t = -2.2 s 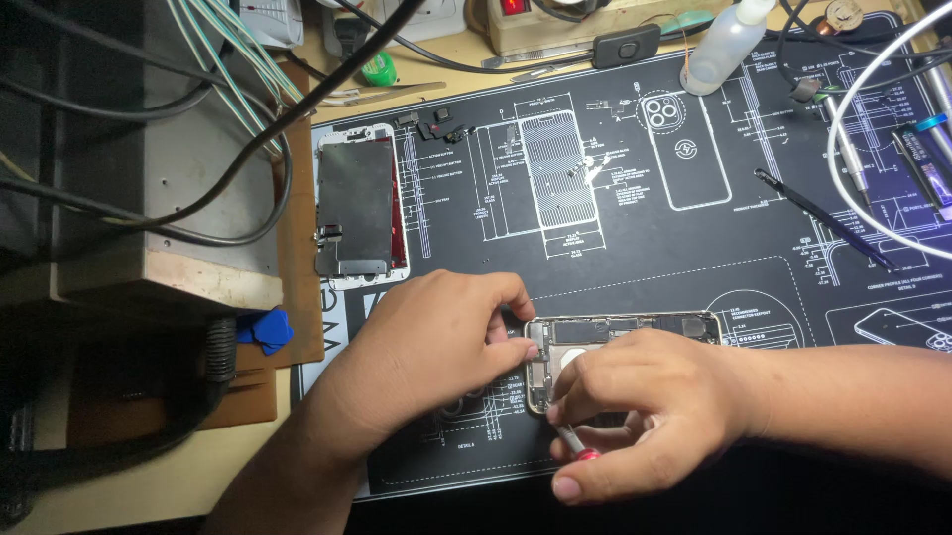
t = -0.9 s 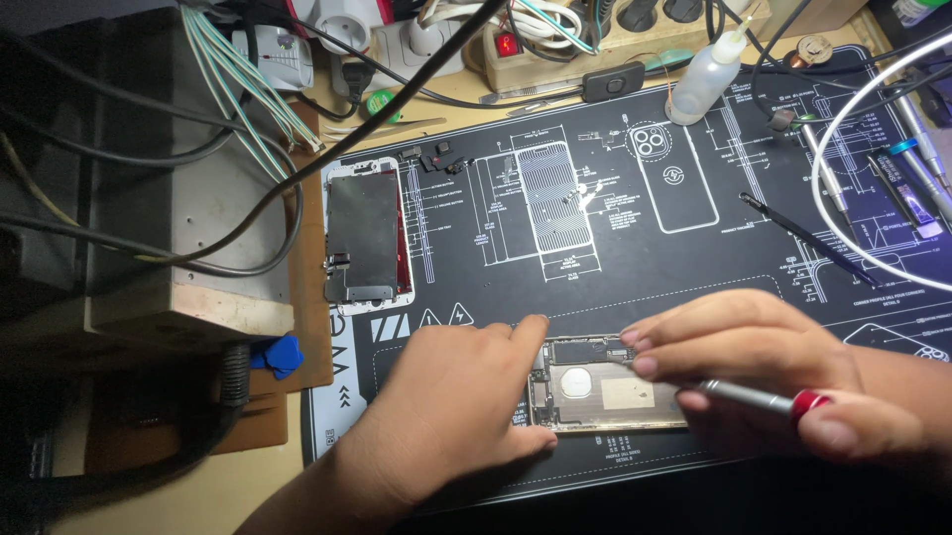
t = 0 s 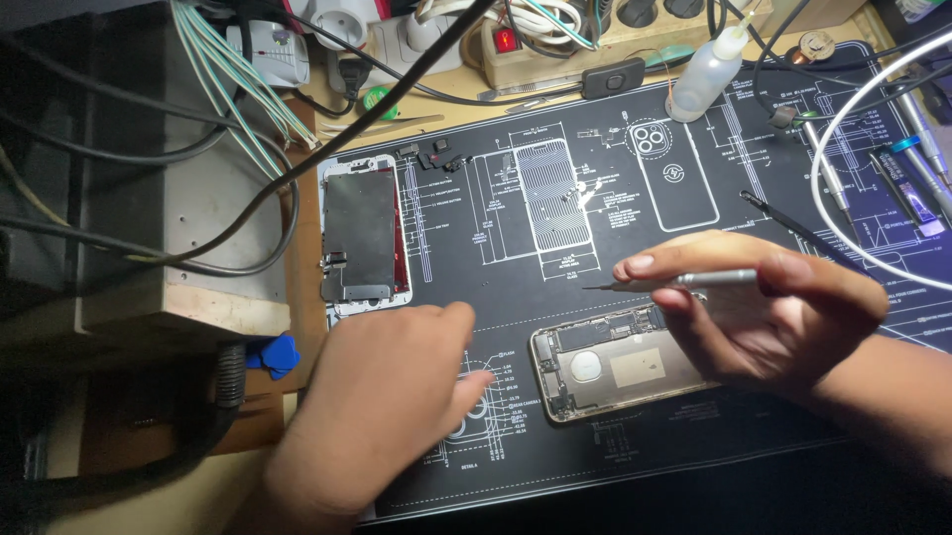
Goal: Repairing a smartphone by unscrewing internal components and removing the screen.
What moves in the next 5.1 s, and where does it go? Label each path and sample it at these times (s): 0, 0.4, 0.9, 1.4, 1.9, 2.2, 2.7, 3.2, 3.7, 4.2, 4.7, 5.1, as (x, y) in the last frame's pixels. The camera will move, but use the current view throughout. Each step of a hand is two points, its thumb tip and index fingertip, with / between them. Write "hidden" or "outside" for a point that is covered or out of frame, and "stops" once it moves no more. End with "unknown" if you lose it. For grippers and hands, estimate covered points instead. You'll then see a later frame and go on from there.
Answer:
silver screwdriver with red cap: (692, 279) (549, 259) (541, 252) (581, 230) (577, 241) (578, 242) (579, 243) (582, 243) (587, 233) (589, 234) (607, 378) (598, 393)
left hand: (491, 385)/(445, 356) (436, 363)/(417, 365) (435, 362)/(418, 365) (495, 330)/(490, 335) (526, 324)/(513, 326) (529, 319)/(514, 326) (528, 322)/(513, 325) (524, 324)/(513, 321) (514, 335)/(500, 337) (515, 334)/(500, 338) (549, 384)/(522, 340) (549, 386)/(523, 336)
right hand: (708, 292)/(680, 265) (549, 277)/(535, 258) (538, 267)/(527, 250) (577, 238)/(595, 159) (571, 244)/(586, 177) (571, 246)/(587, 176) (571, 251)/(586, 179) (574, 247)/(596, 173) (575, 236)/(597, 166) (579, 237)/(600, 164) (602, 392)/(622, 350) (598, 428)/(601, 406)

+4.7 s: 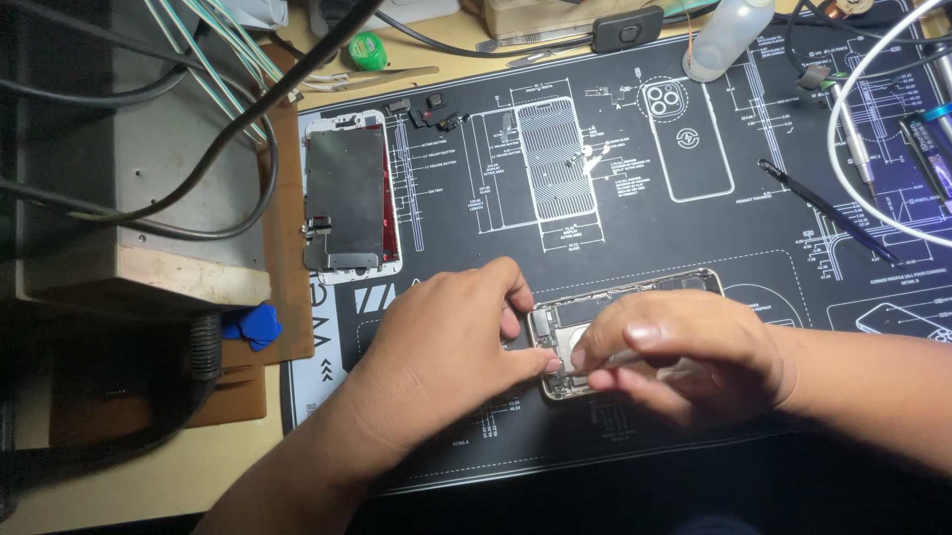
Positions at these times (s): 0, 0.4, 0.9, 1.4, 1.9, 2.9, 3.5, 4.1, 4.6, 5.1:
silver screwdriver with red cap: (617, 360) (606, 376) (594, 395) (582, 413) (580, 418) (579, 406) (575, 408) (579, 403) (580, 415) (599, 308)
left hand: (550, 363)/(522, 315) (549, 364)/(522, 312) (547, 363)/(521, 312) (546, 365)/(523, 315) (548, 365)/(523, 313) (546, 365)/(522, 314) (553, 366)/(522, 314) (547, 367)/(523, 312) (542, 365)/(518, 315) (455, 343)/(430, 326)
right hand: (608, 374)/(638, 331) (602, 411)/(610, 391) (593, 412)/(584, 388) (573, 448)/(568, 397) (569, 468)/(567, 404) (583, 445)/(556, 395) (575, 443)/(575, 392) (577, 432)/(577, 390) (571, 447)/(568, 407) (589, 330)/(573, 290)

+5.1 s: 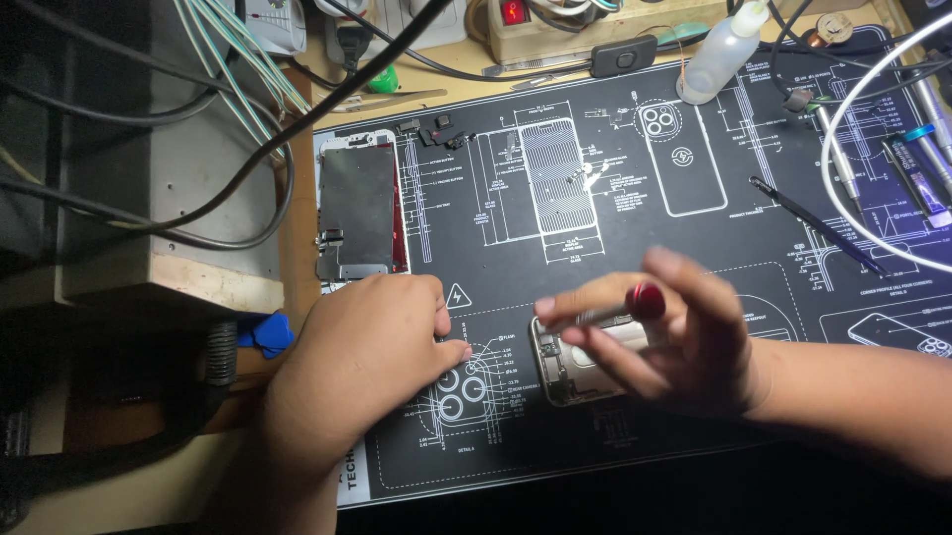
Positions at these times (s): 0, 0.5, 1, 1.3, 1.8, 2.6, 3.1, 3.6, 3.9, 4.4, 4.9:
silver screwdriver with red cap: (598, 315) (545, 249) (543, 248) (548, 240) (579, 205) (578, 208) (580, 210) (584, 274) (587, 317) (592, 397) (575, 441)
right hand: (588, 336)/(573, 298) (532, 264)/(524, 248) (530, 262)/(522, 248) (538, 255)/(529, 236) (572, 212)/(607, 119) (571, 216)/(596, 127) (575, 220)/(605, 127) (613, 400)/(610, 381) (613, 413)/(594, 394) (603, 429)/(578, 405) (579, 497)/(558, 427)

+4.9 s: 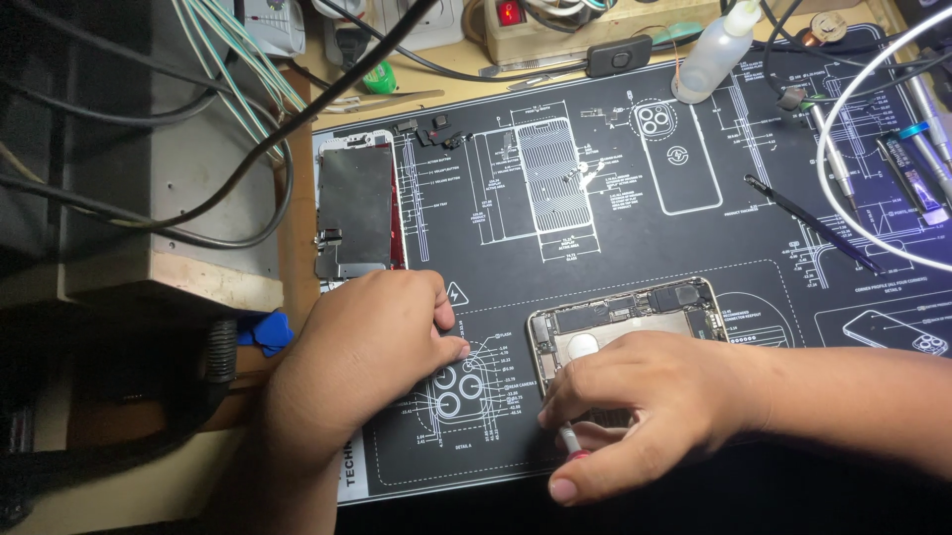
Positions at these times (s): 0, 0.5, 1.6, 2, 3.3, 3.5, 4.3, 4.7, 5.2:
silver screwdriver with red cap: (570, 438) (577, 424) (578, 447) (681, 240) (747, 212) (753, 216) (776, 236) stops
open phone body: (625, 339) (625, 339) (625, 339) (625, 339) (625, 339) (625, 339) (630, 346) (598, 349) (472, 296)
white-framed phone screen with metal backplate: (359, 208) (359, 208) (359, 208) (359, 208) (363, 208) (367, 212) (366, 228) (362, 234) (304, 276)
left hand: (459, 351)/(442, 333) (461, 353)/(443, 335) (462, 354)/(442, 336) (468, 310)/(444, 298) (401, 228)/(316, 214) (404, 232)/(318, 223) (412, 246)/(320, 229) (413, 250)/(327, 227) (354, 322)/(259, 231)
right hand: (572, 493)/(553, 425) (557, 467)/(571, 425) (578, 468)/(579, 484) (692, 257)/(663, 234) (730, 226)/(765, 182) (694, 252)/(708, 191) (641, 405)/(627, 312) (615, 400)/(600, 306) (464, 353)/(470, 244)

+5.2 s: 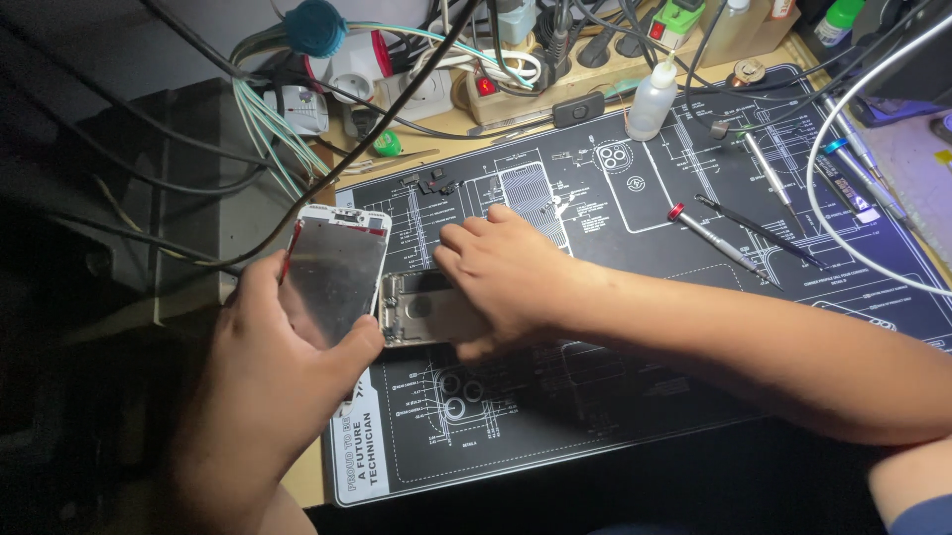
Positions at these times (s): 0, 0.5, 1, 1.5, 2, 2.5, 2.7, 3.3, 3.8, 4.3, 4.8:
open phone body: (464, 308) (454, 309) (426, 286) stops
white-framed phone screen with metal backplate: (330, 294) (389, 321) (567, 274) (576, 243) (561, 249) (594, 306) (601, 315) (601, 321) (598, 323) stops
left hand: (368, 325)/(296, 263) (420, 364)/(351, 276) (583, 333)/(538, 240) (546, 313)/(512, 260) (510, 285)/(496, 247) (534, 313)/(541, 273) (543, 320)/(550, 283) (550, 331)/(552, 292) (546, 337)/(551, 296) (556, 348)/(554, 301) (561, 357)/(547, 307)
right hand: (465, 360)/(463, 267) (450, 309)/(451, 260) (615, 233)/(591, 253) (642, 202)/(628, 222) (643, 233)/(607, 228) (646, 274)/(631, 250) (624, 281)/(621, 237) (591, 287)/(581, 282) (585, 290)/(585, 287) stops

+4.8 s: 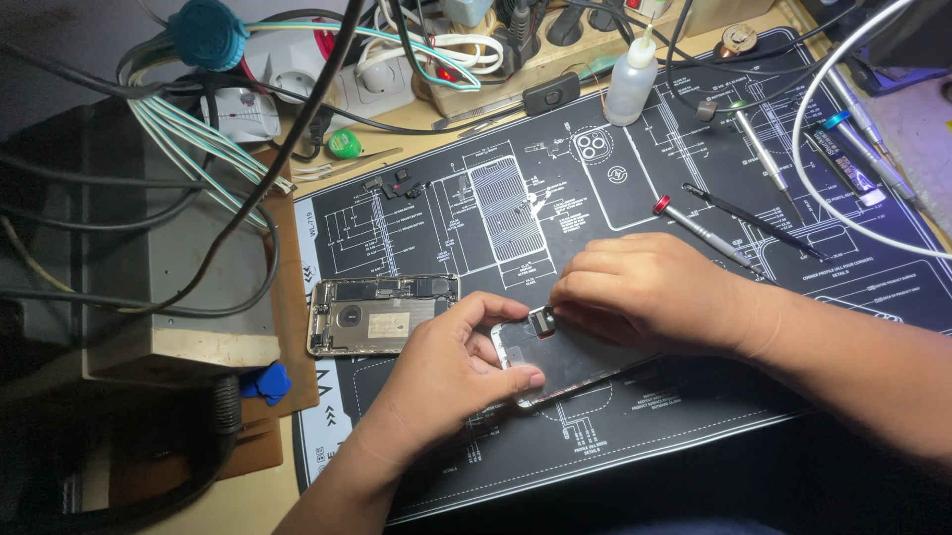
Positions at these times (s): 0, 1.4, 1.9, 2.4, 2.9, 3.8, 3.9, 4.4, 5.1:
white-framed phone screen with metal backplate: (580, 346) (591, 338) (593, 337) (591, 338) (591, 336) (581, 343) (580, 344) (578, 343) (579, 316)
left hand: (541, 380)/(526, 322) (537, 371)/(538, 311) (548, 374)/(533, 307) (571, 390)/(545, 296) (578, 388)/(550, 300) (556, 377)/(517, 303) (539, 369)/(505, 318) (537, 371)/(500, 333) (526, 341)/(528, 318)
right hand: (562, 305)/(563, 303) (667, 288)/(662, 291) (645, 283)/(642, 297) (639, 285)/(631, 291) (641, 282)/(633, 283) (592, 369)/(577, 304) (591, 370)/(576, 305) (597, 367)/(586, 307) (590, 332)/(597, 326)

